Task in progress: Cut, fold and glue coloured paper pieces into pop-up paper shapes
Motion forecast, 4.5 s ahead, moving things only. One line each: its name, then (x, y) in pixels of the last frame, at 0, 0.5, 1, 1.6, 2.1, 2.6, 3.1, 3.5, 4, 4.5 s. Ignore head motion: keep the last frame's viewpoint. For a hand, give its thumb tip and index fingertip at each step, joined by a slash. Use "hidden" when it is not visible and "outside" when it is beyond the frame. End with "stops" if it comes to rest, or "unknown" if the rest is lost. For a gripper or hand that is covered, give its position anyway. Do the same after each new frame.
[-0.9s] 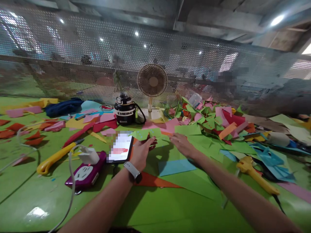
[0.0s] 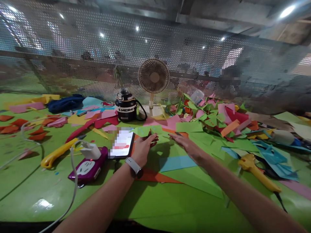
right hand: (173, 138)/(167, 135) (167, 144)/(165, 144) (169, 139)/(168, 140) (167, 144)/(164, 144) (169, 140)/(167, 142) (166, 142)/(164, 134) (174, 131)/(168, 131) (167, 139)/(165, 133) (169, 136)/(165, 134) (174, 135)/(167, 128)

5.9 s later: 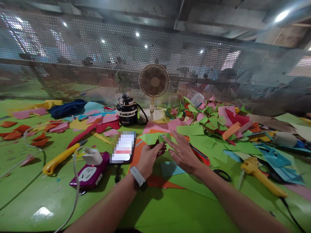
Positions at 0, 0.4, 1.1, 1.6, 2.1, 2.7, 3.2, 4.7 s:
folded green paper shape with orange edge: (157, 138) (157, 139) (158, 138) (162, 137) stops
left hand: (167, 143)/(165, 144) (168, 143)/(166, 144) (168, 143)/(165, 145) (172, 146)/(167, 147) (170, 145)/(166, 146) (170, 146)/(167, 148) (172, 147)/(167, 150) (162, 140)/(159, 140)
right hand: (170, 151)/(163, 137) (170, 150)/(163, 136) (173, 146)/(166, 135) (175, 143)/(173, 132) (175, 142)/(174, 131) (175, 142)/(174, 131) (175, 143)/(173, 132) (177, 140)/(174, 132)

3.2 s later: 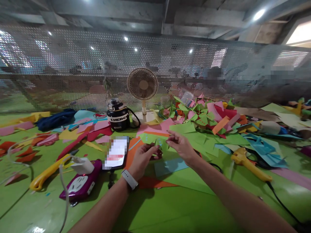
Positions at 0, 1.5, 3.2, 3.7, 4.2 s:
folded green paper shape with orange edge: (155, 138) (155, 138) (204, 116) hidden hidden
left hand: (162, 146)/(159, 150) (153, 140)/(151, 141) (153, 141)/(153, 142) (155, 142)/(155, 145) (150, 138)/(150, 141)
right hand: (166, 142)/(165, 131) (168, 139)/(165, 132) (207, 115)/(205, 120) (220, 85)/(222, 93) (191, 121)/(193, 126)

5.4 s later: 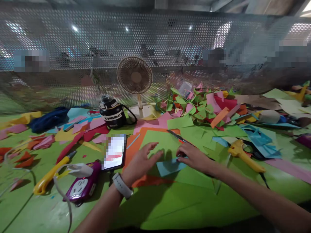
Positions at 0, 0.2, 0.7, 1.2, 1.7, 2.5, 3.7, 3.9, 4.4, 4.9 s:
black scissors: (209, 160) (197, 160) (198, 147) (217, 150) stops
orange and black utility knife: (179, 138) (179, 138) (195, 133) (207, 133) stops
light blue paper rectangle: (171, 167) (171, 167) (171, 167) (171, 167) (171, 167) (168, 161) (157, 127) stops
large green paper sheet: (168, 152) (168, 152) (168, 152) (168, 152) (165, 154) (166, 149) (162, 146) (162, 138) (166, 143) (143, 135)
large orange paper sheet: (146, 181) (146, 181) (146, 181) (146, 181) (146, 181) (146, 181) (146, 181) (165, 165) (166, 172) (169, 175)
left hand: (161, 153)/(158, 145) (161, 173)/(157, 151) (161, 184)/(156, 157) (162, 191)/(156, 161) (166, 187)/(155, 163) (156, 168)/(156, 163) (139, 163)/(146, 162) (145, 155)/(150, 157) (158, 159)/(156, 142) (165, 207)/(172, 179)
right hand: (178, 160)/(177, 157) (187, 163)/(184, 150) (201, 152)/(197, 143) (196, 185)/(186, 159) (199, 182)/(187, 164) (197, 166)/(184, 158) (194, 178)/(185, 174) (194, 170)/(192, 173) (208, 158)/(198, 157) (196, 188)/(182, 178)

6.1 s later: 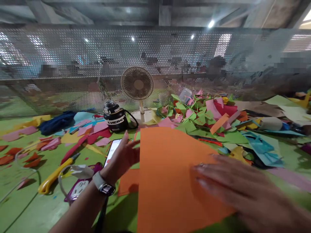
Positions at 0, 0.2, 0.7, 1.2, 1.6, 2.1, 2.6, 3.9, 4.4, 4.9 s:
large orange paper sheet: (173, 175) (169, 173) (171, 162) (170, 159) (167, 151) (167, 151) (167, 151) (164, 149) (167, 149) (169, 149)
left hand: (135, 134)/(148, 138) (147, 143)/(156, 147) (160, 157)/(161, 156) (154, 147)/(158, 148) (153, 147)/(154, 145) (150, 146)/(147, 141) (151, 145)/(147, 136) (149, 144)/(149, 140) (150, 145)/(148, 142) (152, 146)/(148, 144)
right hand: (223, 193)/(197, 184) (196, 213)/(177, 206) (180, 155)/(182, 157) (178, 150)/(185, 153) (186, 138)/(185, 136) (183, 139)/(182, 143) (184, 138)/(183, 143) (182, 140)/(182, 144) (185, 138)/(184, 144) (186, 138)/(188, 146)

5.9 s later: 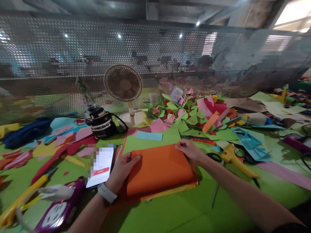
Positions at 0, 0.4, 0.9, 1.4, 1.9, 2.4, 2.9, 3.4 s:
large orange paper sheet: (159, 169) (157, 162) (157, 162) (158, 164) (156, 164) (156, 167) (158, 168) (157, 162)
left hand: (145, 156)/(141, 158) (141, 154)/(136, 160) (139, 154)/(137, 149) (152, 150)/(147, 154) (159, 177)/(148, 155) (157, 190)/(147, 156) (145, 192)/(134, 159) (181, 175)/(168, 190)
right hand: (173, 145)/(178, 152) (170, 144)/(176, 147) (170, 145)/(173, 143) (162, 150)/(164, 146) (155, 165)/(164, 150) (164, 178)/(165, 152) (180, 175)/(178, 151) (180, 175)/(178, 149)

